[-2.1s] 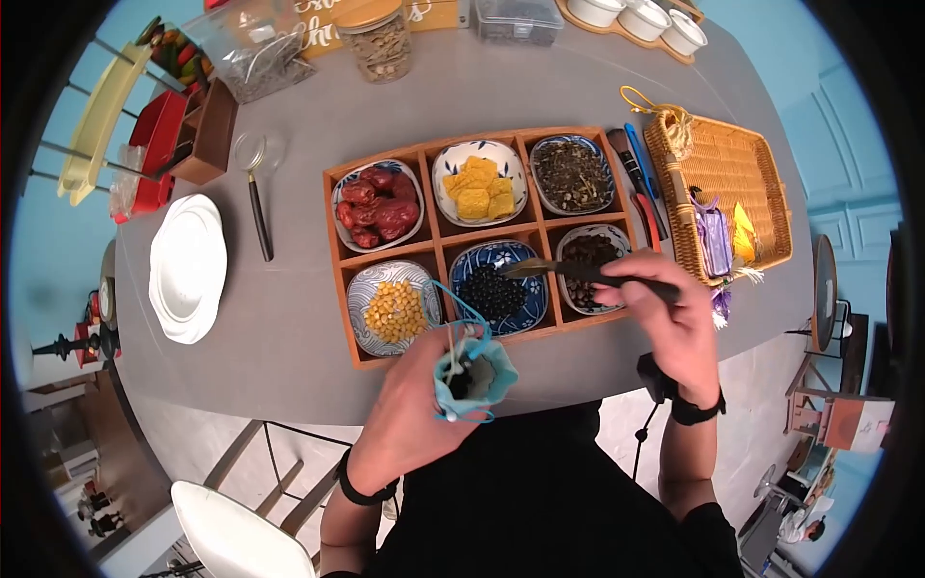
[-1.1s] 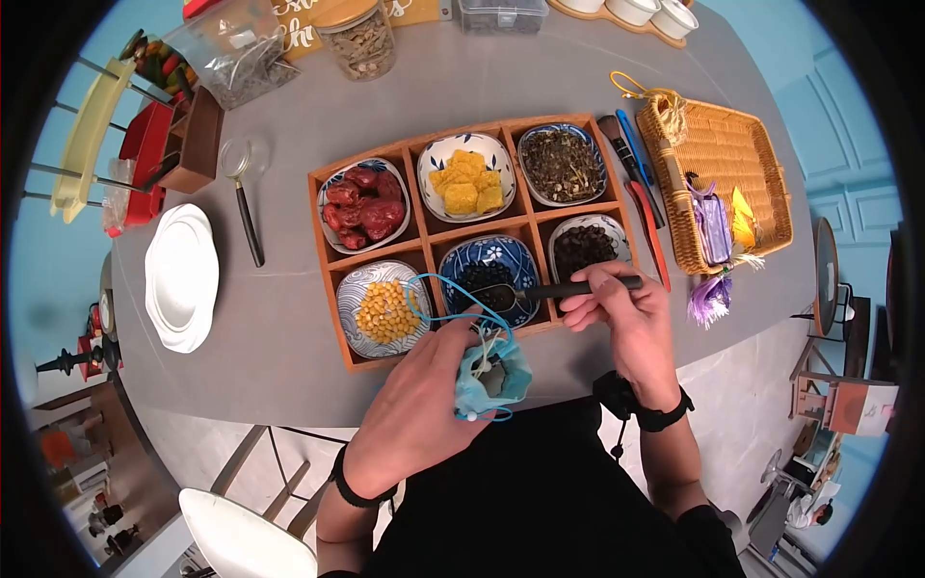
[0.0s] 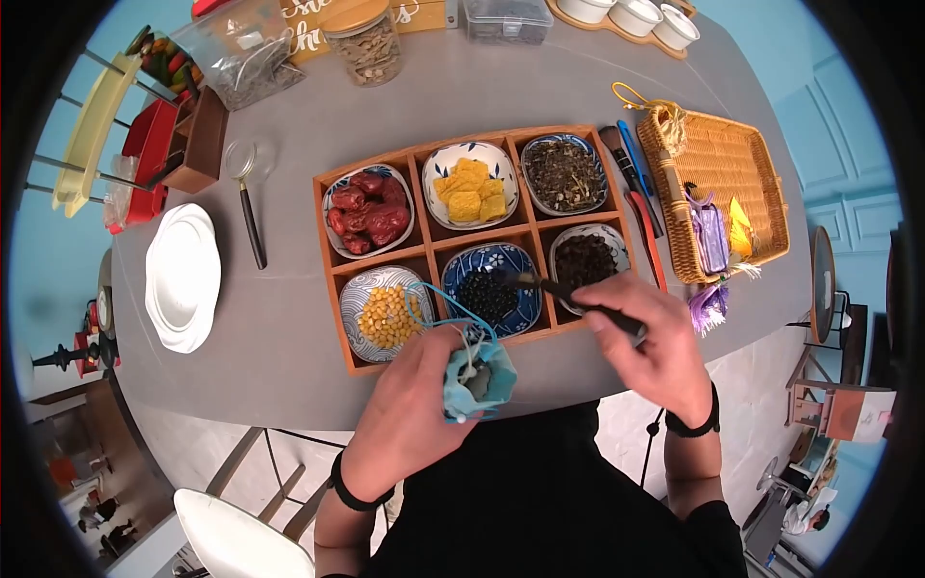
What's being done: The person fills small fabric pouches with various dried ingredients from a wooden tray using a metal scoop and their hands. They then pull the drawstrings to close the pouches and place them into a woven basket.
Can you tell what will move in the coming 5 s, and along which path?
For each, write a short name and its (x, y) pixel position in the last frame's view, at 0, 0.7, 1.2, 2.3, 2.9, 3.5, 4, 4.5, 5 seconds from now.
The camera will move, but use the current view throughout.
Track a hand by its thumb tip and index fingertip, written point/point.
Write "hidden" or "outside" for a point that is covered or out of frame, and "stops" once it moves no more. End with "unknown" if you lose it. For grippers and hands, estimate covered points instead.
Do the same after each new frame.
metal scoop with black handle: (561, 292) (548, 297) (575, 284) (558, 265) (556, 291) (594, 347) (574, 294) (568, 288) (568, 288)
light blue drawstring pouch: (478, 379) (492, 382) (455, 380) (500, 378) (481, 387) (465, 356) (297, 352) (389, 381) (519, 392)
left hand: (479, 400)/(463, 331) (475, 403)/(472, 345) (466, 397)/(440, 346) (488, 401)/(484, 334) (474, 409)/(473, 338) (487, 374)/(464, 305) (346, 376)/(320, 281) (441, 421)/(458, 305) (503, 461)/(576, 371)
right hand: (594, 312)/(587, 292) (585, 279)/(569, 283) (644, 267)/(619, 268) (591, 280)/(581, 264) (610, 271)/(587, 277) (675, 374)/(655, 354) (625, 309)/(618, 288) (628, 318)/(622, 291) (668, 273)/(638, 265)

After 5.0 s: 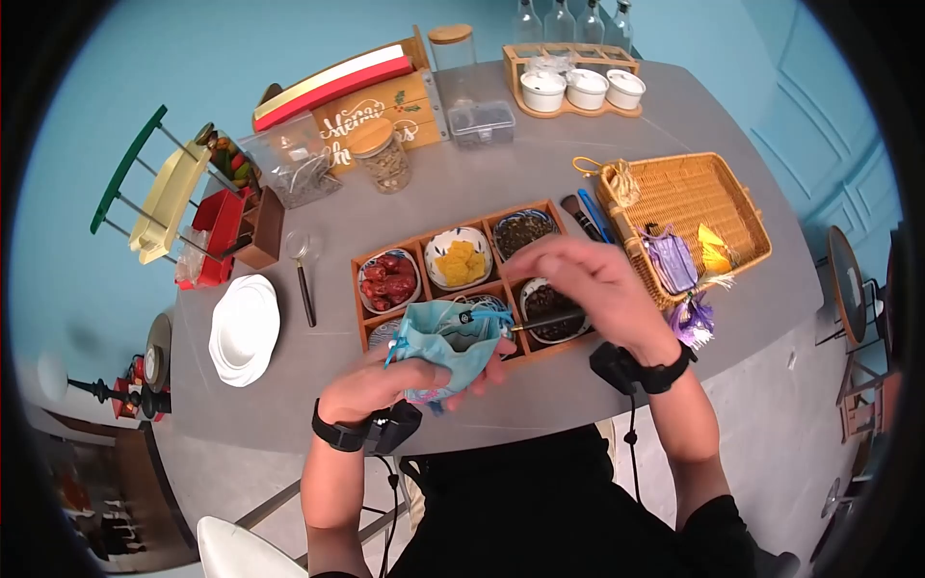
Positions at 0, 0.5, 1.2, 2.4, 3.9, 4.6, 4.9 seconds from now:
light blue drawstring pouch: (451, 344) (466, 360) (477, 319) (439, 351) (707, 229) (644, 180) (647, 175)
left hand: (439, 384)/(498, 341) (444, 402)/(481, 365) (423, 309)/(455, 295) (393, 303)/(403, 300) (416, 307)/(424, 270) (365, 329)/(373, 315) (373, 344)/(382, 349)
right hand: (542, 264)/(522, 265) (505, 364)/(478, 331) (522, 319)/(522, 316) (514, 299)/(492, 280) (697, 176)/(692, 181) (629, 153)/(638, 155) (663, 157)/(673, 151)

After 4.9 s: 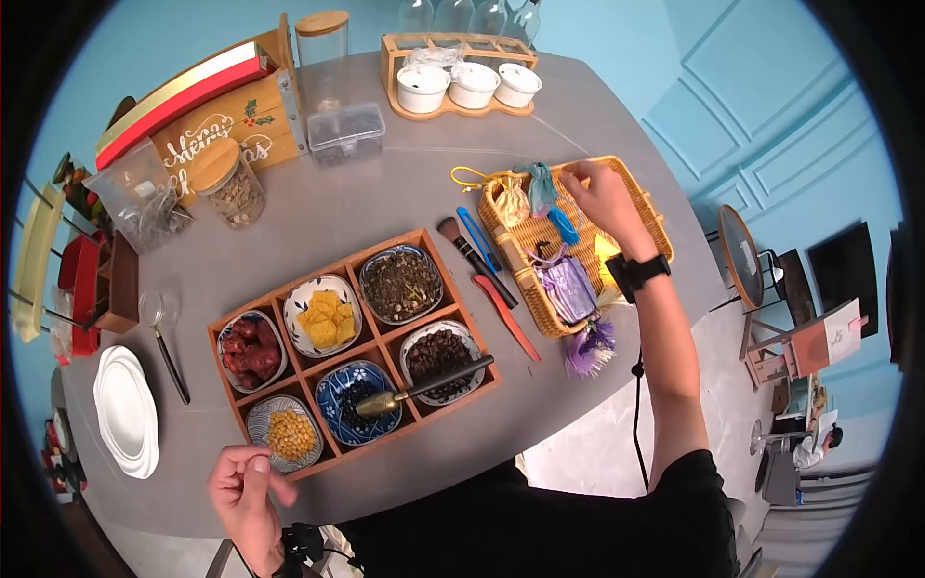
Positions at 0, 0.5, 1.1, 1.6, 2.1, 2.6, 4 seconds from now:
metal scoop with black handle: (423, 387) (423, 387) (423, 387) (423, 387) (423, 387) (417, 377) (504, 345)
lavender drawstring pouch: (568, 289) (572, 292) (616, 325) (428, 469) (401, 476) (394, 487) (409, 435)
left hand: (254, 454)/(264, 452) (275, 469)/(286, 494) (369, 494)/(362, 480) (456, 497)/(434, 419) (420, 506)/(399, 453) (415, 512)/(392, 459) (427, 452)/(398, 404)
right hand: (565, 174)/(575, 165) (578, 286)/(577, 268) (645, 327)/(651, 318) (465, 503)/(462, 490) (462, 471)/(449, 449) (472, 377)/(463, 359) (557, 328)/(541, 328)

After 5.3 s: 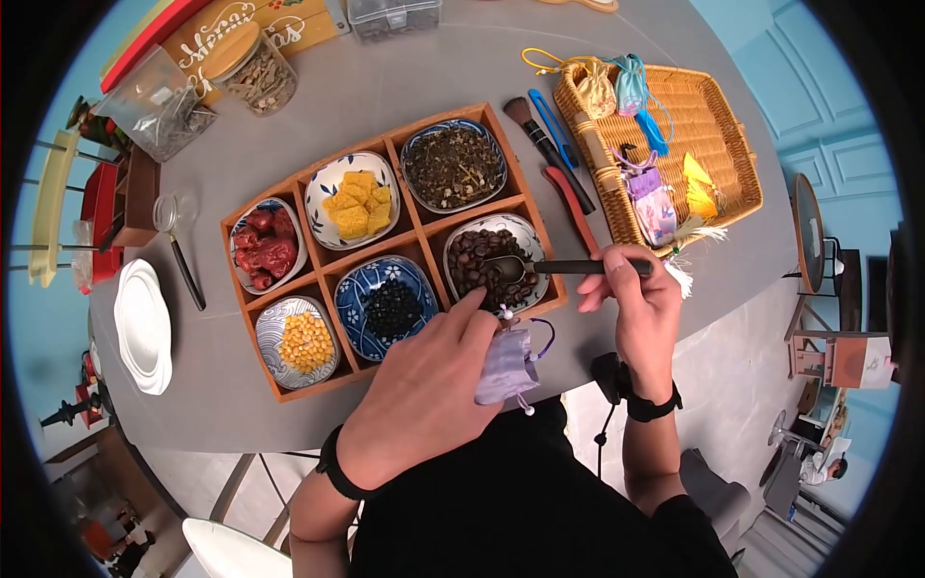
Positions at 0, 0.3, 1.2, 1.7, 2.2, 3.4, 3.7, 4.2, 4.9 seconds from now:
metal scoop with black handle: (561, 266) (567, 271) (594, 264) (603, 340) (569, 270) (573, 271) (623, 278) (621, 285) (559, 249)
lavender drawstring pouch: (504, 367) (497, 380) (457, 358) (473, 352) (493, 375) (482, 377) (465, 362) (473, 368) (488, 371)
left hand: (497, 385)/(487, 327) (492, 400)/(484, 341) (475, 383)/(446, 316) (492, 383)/(461, 311) (486, 397)/(485, 334) (481, 398)/(473, 331) (472, 390)/(455, 312) (481, 393)/(462, 325) (481, 392)/(474, 331)
right hand: (611, 254)/(596, 257) (617, 263)/(602, 263) (670, 255)/(646, 254) (695, 373)/(679, 348) (600, 296)/(596, 273) (640, 260)/(618, 261) (712, 269)/(685, 266) (708, 307)/(688, 288) (610, 268)/(599, 248)

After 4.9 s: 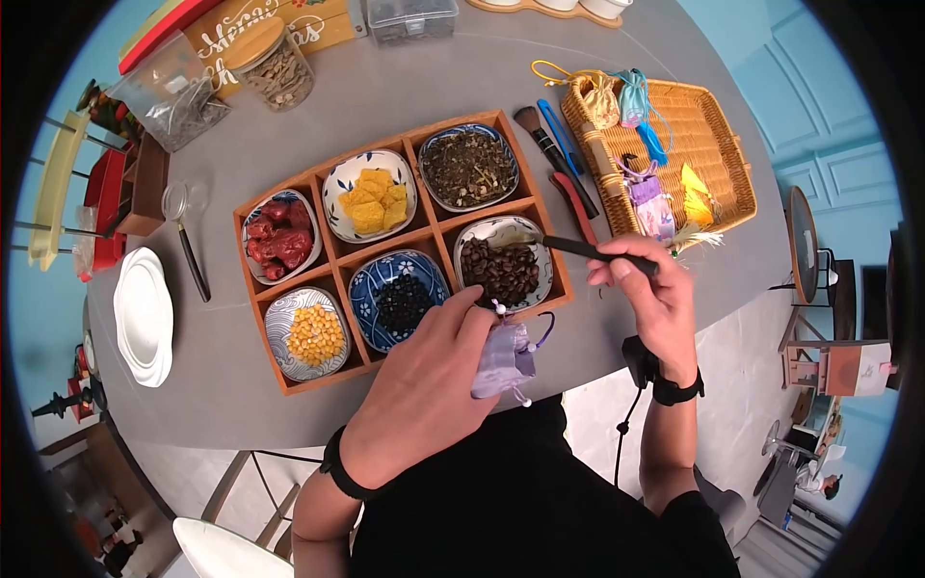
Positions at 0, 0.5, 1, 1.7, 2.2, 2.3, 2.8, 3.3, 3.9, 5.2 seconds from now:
metal scoop with black handle: (569, 246) (563, 273) (606, 259) (587, 254) (578, 262) (586, 259) (608, 296) (488, 294) (474, 288) (474, 288)
lavender drawstring pouch: (502, 361) (510, 364) (476, 347) (502, 363) (496, 361) (484, 352) (457, 346) (248, 340) (314, 354) (397, 423)
left hand: (494, 383)/(489, 321) (499, 383)/(494, 326) (486, 376)/(462, 304) (502, 384)/(492, 312) (498, 383)/(487, 313) (490, 378)/(473, 309) (474, 374)/(441, 306) (300, 376)/(265, 303) (355, 406)/(334, 331) (346, 395)/(362, 389)
right hand: (617, 264)/(606, 245) (614, 259)/(596, 263) (687, 247)/(662, 249) (632, 273)/(623, 258) (640, 248)/(618, 250) (654, 248)/(631, 249) (703, 311)/(681, 295) (551, 309)/(538, 288) (440, 364)/(400, 323) (488, 406)/(497, 395)

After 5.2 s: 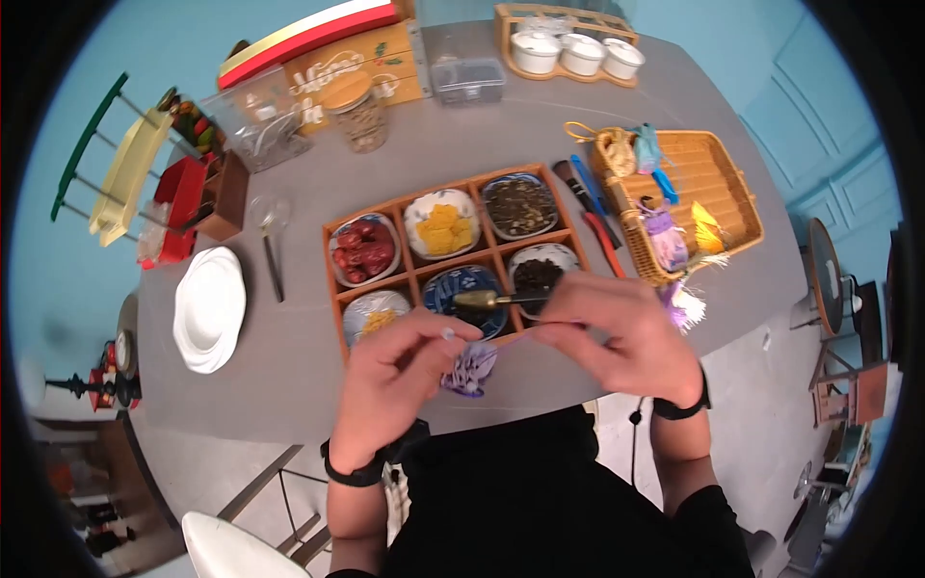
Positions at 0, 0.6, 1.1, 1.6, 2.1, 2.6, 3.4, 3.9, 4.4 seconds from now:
lavender drawstring pouch: (470, 367) (530, 374) (554, 356) (760, 233) (670, 149) stops
pink floral pouch with purple top: (666, 241) (666, 241) (666, 241) (666, 241) (666, 241) (665, 241) (690, 224) (621, 325) (514, 351)
left hand: (435, 337)/(447, 335) (525, 339)/(534, 347) (578, 358)/(589, 342) (467, 345)/(472, 315) (465, 349)/(472, 321) (466, 353)/(470, 347) (483, 374)/(491, 360) (608, 393)/(601, 319) (533, 370)/(550, 325)
right hand: (542, 338)/(548, 329) (533, 401)/(543, 324) (573, 389)/(575, 364) (771, 202)/(763, 207) (664, 135)/(679, 131) (668, 227)/(676, 210) (712, 216)/(708, 210) (670, 326)/(666, 298) (562, 341)/(555, 301)

